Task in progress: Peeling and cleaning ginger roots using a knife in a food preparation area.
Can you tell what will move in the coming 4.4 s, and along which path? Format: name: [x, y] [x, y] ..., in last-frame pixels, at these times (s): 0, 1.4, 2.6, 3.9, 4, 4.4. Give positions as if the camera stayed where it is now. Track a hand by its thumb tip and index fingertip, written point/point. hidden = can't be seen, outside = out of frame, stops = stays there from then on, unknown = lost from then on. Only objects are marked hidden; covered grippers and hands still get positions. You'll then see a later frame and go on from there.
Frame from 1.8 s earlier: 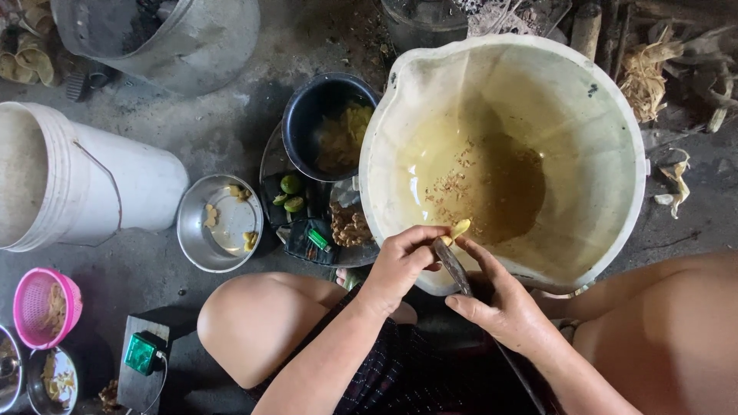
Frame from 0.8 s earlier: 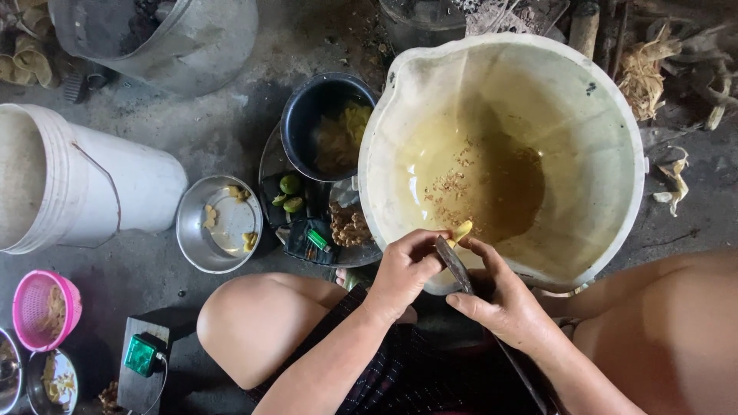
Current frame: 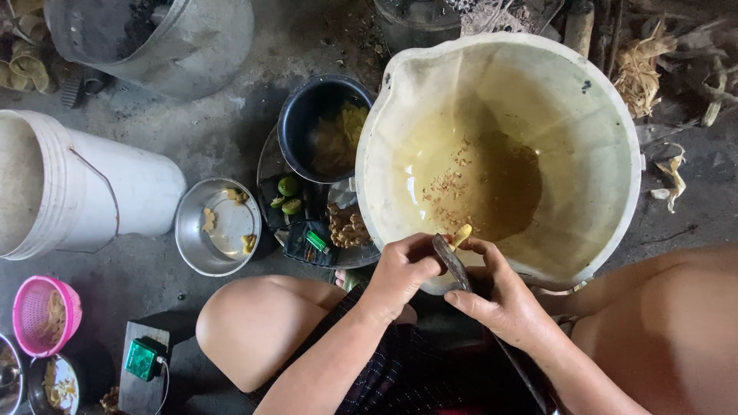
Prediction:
long dark knife: [490, 324] [507, 320] [493, 321] stops
small peeled ginger piece: [459, 236] [451, 232] [444, 227] [436, 243] stops
left hand: [443, 262]/[451, 249] [430, 247]/[451, 241] [427, 241]/[445, 232] [450, 251]/[442, 242] [450, 251]/[440, 242] [443, 243]/[439, 238]
right hand: [450, 295]/[458, 246] [465, 286]/[471, 243] [456, 286]/[453, 231] [462, 288]/[451, 231] stops

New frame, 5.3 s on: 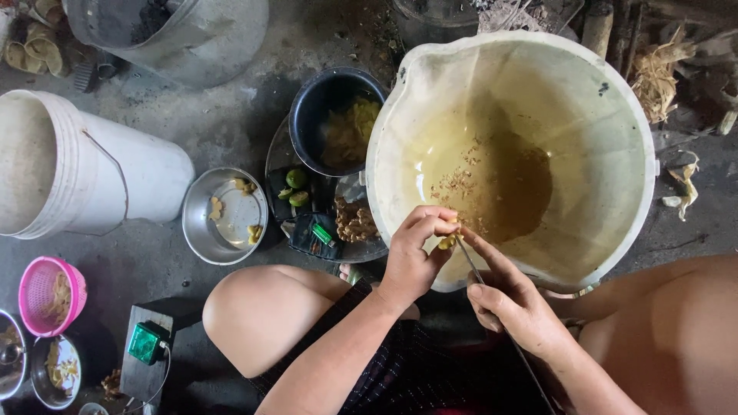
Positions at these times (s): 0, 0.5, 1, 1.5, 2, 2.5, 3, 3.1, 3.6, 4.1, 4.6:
long dark knife: [504, 324] [507, 326] [524, 323] [541, 297] [529, 256] [524, 256] [515, 265] [520, 269] [503, 312] [498, 300] [486, 269]
small peeled ginger piece: [450, 236] [449, 236] [433, 220] [430, 216] [425, 213] [429, 208] [418, 213] [415, 213] [428, 213] [457, 209] [459, 211]
left hand: [457, 240]/[456, 231] [457, 233]/[456, 228] [446, 228]/[443, 215] [445, 222]/[443, 212] [427, 220]/[426, 192] [431, 215]/[429, 190] [429, 218]/[421, 205] [429, 220]/[419, 206] [431, 230]/[429, 203] [436, 221]/[451, 208] [439, 225]/[454, 209]
right hand: [472, 286]/[463, 227] [473, 288]/[461, 232] [487, 276]/[482, 221] [506, 215]/[511, 198] [511, 204]/[508, 220] [495, 212]/[495, 225] [486, 193]/[507, 183] [483, 196]/[500, 176] [469, 270]/[471, 218] [460, 276]/[466, 221] [469, 266]/[461, 220]

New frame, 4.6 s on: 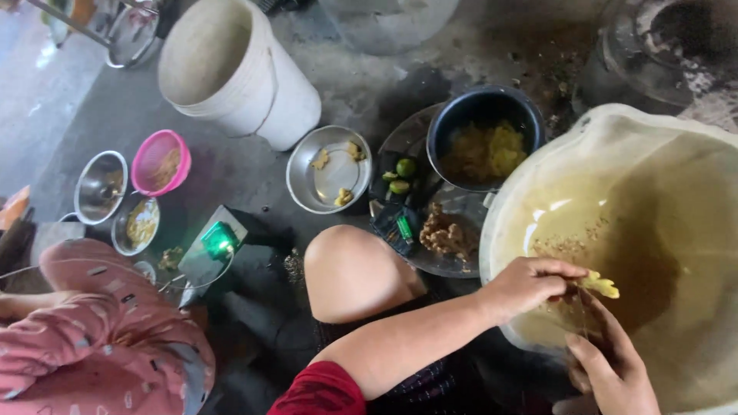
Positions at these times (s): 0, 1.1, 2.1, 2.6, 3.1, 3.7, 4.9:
long dark knife: [590, 352] [589, 401] [585, 400] [584, 399] [587, 397] [585, 397] [593, 398]
small peeled ginger piece: [593, 284] [592, 299] [592, 298] [593, 302] [591, 307] [589, 309] [581, 311]
left hand: [563, 285]/[586, 278] [563, 296]/[579, 291] [563, 295]/[575, 290] [564, 298]/[571, 295] [565, 304]/[577, 299] [564, 307]/[576, 300] [561, 305]/[563, 302]
right hand: [573, 339]/[583, 291] [563, 343]/[584, 303] [559, 341]/[575, 301] [559, 341]/[575, 301] [560, 339]/[573, 300] [559, 340]/[572, 300] [567, 341]/[572, 319]

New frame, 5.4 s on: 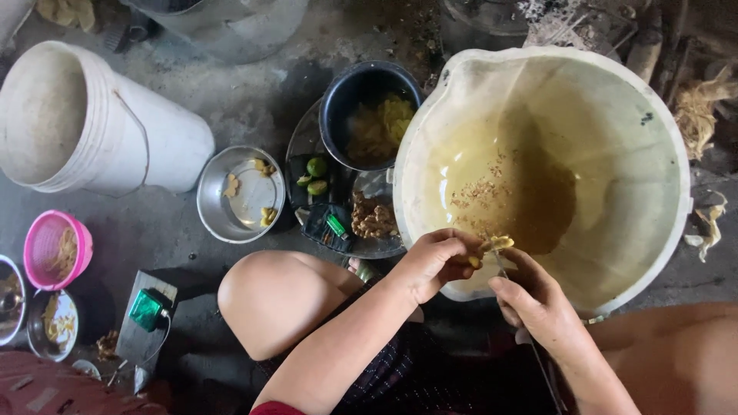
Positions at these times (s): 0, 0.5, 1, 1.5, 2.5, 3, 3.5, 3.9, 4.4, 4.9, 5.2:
long dark knife: [526, 325] [539, 308] [543, 305] [537, 292] [710, 356] outside outside [642, 357] [552, 340] [569, 310] [554, 311]
small peeled ginger piece: [490, 247] [474, 231] [460, 225] [460, 228] [506, 214] [534, 209] [544, 206] [578, 216] [531, 249] [503, 239] [486, 235]
left hand: [470, 252]/[477, 245] [463, 244]/[472, 225] [475, 239]/[473, 231] [466, 220]/[468, 222] [516, 222]/[516, 223] [548, 218]/[532, 219] [555, 208]/[553, 209] [570, 238]/[579, 222] [504, 275]/[522, 267] [493, 263]/[501, 249] [476, 262]/[486, 238]
right hand: [495, 279]/[492, 253] [531, 271]/[524, 220] [529, 260]/[536, 215] [522, 275]/[551, 202] [696, 356]/[714, 255] unknown

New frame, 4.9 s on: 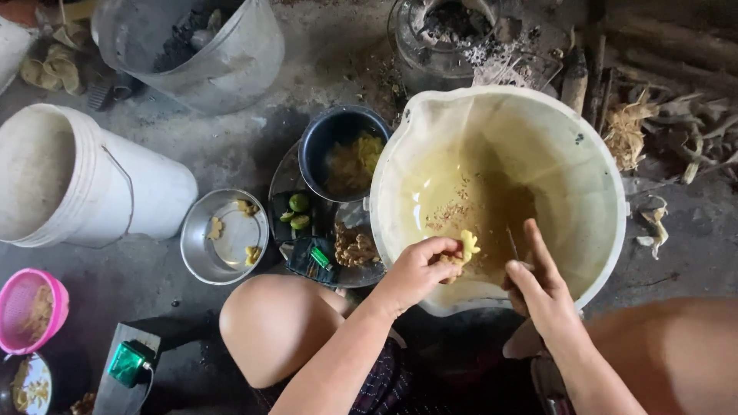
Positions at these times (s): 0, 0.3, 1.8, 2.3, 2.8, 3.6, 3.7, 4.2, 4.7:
long dark knife: [530, 305] [525, 314] hidden hidden hidden [527, 274] [521, 279] [495, 269] [474, 257]
small peeled ginger piece: [466, 247] [448, 243] hidden hidden hidden [382, 218] [297, 220] [228, 242] [234, 249]
left hand: [459, 269]/[466, 256] [445, 270]/[452, 248] unknown
right hand: [513, 265]/[526, 222] [488, 241]/[494, 237] unknown

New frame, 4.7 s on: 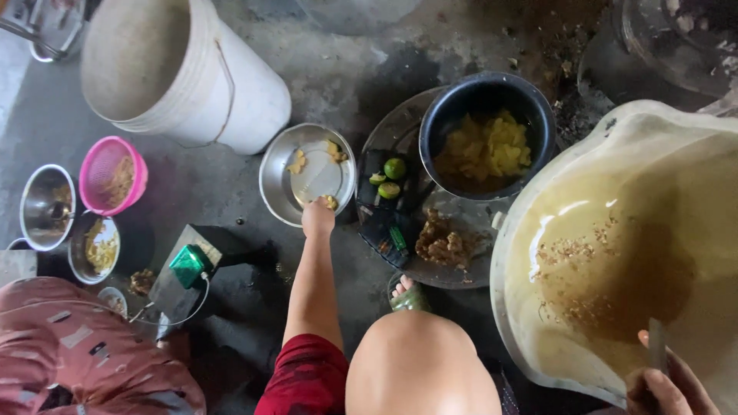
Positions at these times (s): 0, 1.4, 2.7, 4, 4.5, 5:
long dark knife: [656, 369] [652, 395] [645, 401] [634, 367] [596, 408] [587, 414]
large unpeeled ginger root: [441, 241] [441, 241] [439, 242] [407, 233] [475, 271] [516, 300]
smaller unpeeled ginger cluster: hidden [460, 245] [466, 279] [466, 279] hidden hidden
left hand: [326, 209]/[326, 205] [449, 253]/[441, 234] [443, 255]/[431, 228] [399, 235]/[389, 236] [459, 263]/[450, 252] [515, 297]/[506, 277]
right hand: [652, 379]/[643, 336] [643, 371]/[632, 334] [633, 375]/[623, 336] [612, 385]/[606, 342] [591, 406]/[596, 345] [586, 407]/[587, 346]

